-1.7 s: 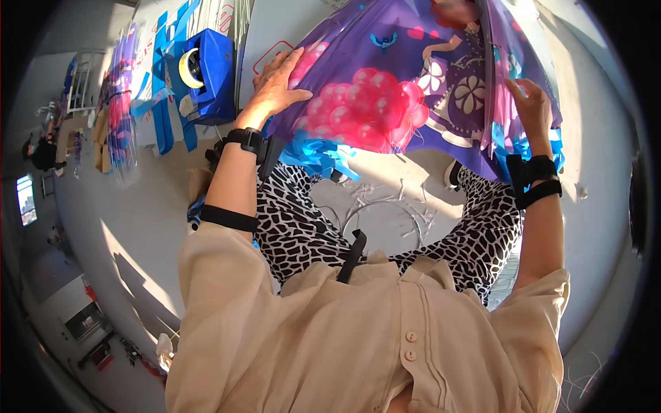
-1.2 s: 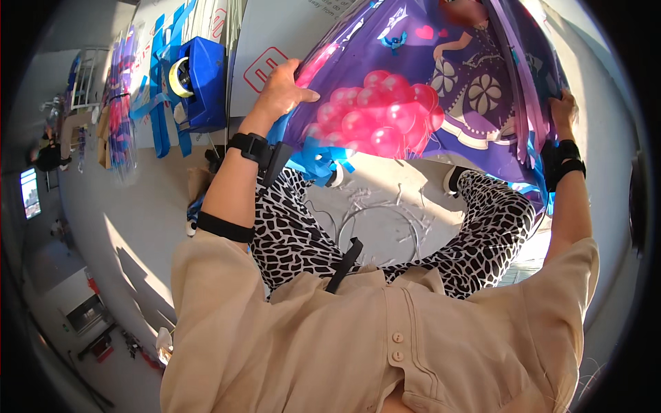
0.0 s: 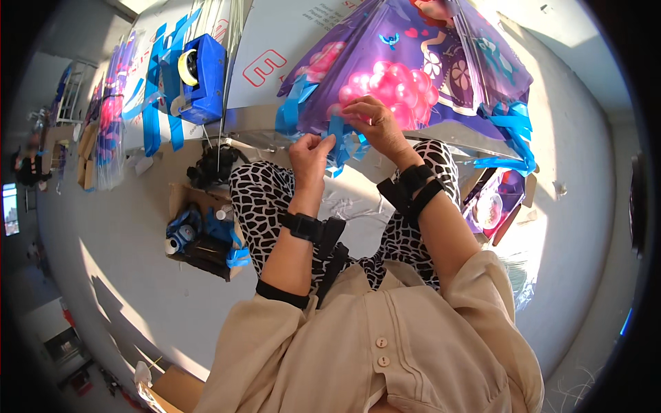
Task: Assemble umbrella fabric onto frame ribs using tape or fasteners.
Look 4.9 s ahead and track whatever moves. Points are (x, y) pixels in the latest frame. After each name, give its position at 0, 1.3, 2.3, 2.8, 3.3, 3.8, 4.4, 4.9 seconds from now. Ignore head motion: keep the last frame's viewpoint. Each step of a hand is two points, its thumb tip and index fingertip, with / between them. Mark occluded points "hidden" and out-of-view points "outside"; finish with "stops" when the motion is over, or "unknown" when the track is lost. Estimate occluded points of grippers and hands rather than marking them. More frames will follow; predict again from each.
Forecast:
purple printed umbrella fabric with blue ribbons: (408, 70) (405, 85) (398, 83) (400, 82) stops
left hand: (331, 135)/(324, 137) (328, 121)/(327, 128) (332, 157)/(328, 155) (317, 135)/(317, 118) (320, 131)/(313, 129) (328, 131)/(325, 138) (332, 117)/(331, 120) (322, 109)/(329, 112)
right hand: (353, 120)/(347, 112) (350, 132)/(353, 124) (385, 128)/(382, 130) (369, 140)/(373, 143) (323, 152)/(325, 156) (345, 129)/(347, 124) (343, 121)/(349, 115) (335, 119)/(346, 113)

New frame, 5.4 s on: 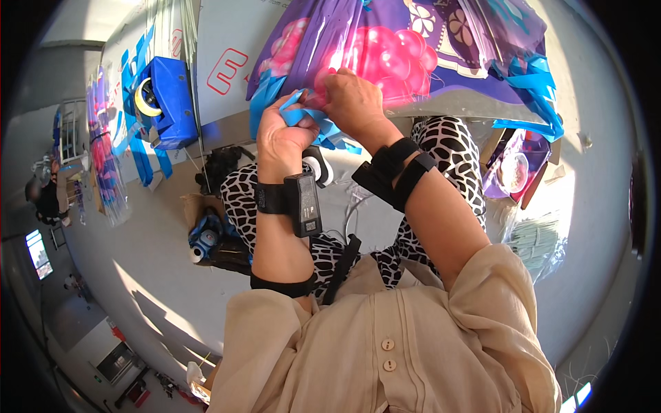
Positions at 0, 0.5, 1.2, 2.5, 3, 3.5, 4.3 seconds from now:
purple printed umbrella fabric with blue ribbons: (395, 54) (396, 54) (390, 51) (380, 52) stops
left hand: (294, 93)/(303, 92) (300, 105)/(303, 109) (309, 110)/(289, 106) (312, 111)/(291, 105) (309, 139)/(308, 135) (320, 135)/(321, 141) (318, 131)/(317, 139)
right hand: (321, 102)/(324, 93) (324, 95)/(335, 95) (320, 113)/(328, 112) (349, 32)/(352, 39) (328, 132)/(333, 133) (323, 117)/(326, 115) (315, 110)/(324, 108)

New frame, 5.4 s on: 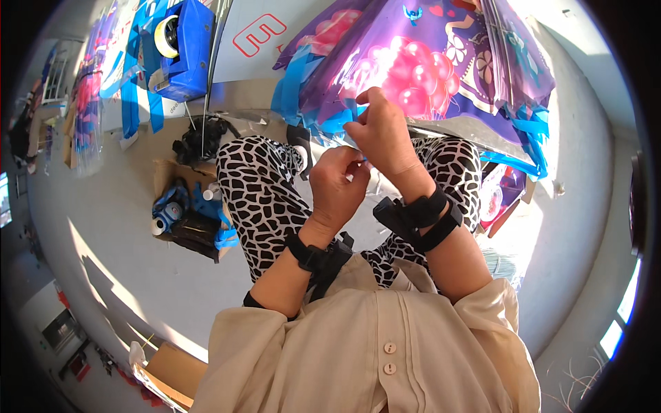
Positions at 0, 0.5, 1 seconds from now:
left hand: (363, 162)/(357, 159) (327, 122)/(316, 109) (335, 112)/(321, 117)
right hand: (340, 122)/(360, 107) (541, 146)/(544, 141) (350, 95)/(350, 89)

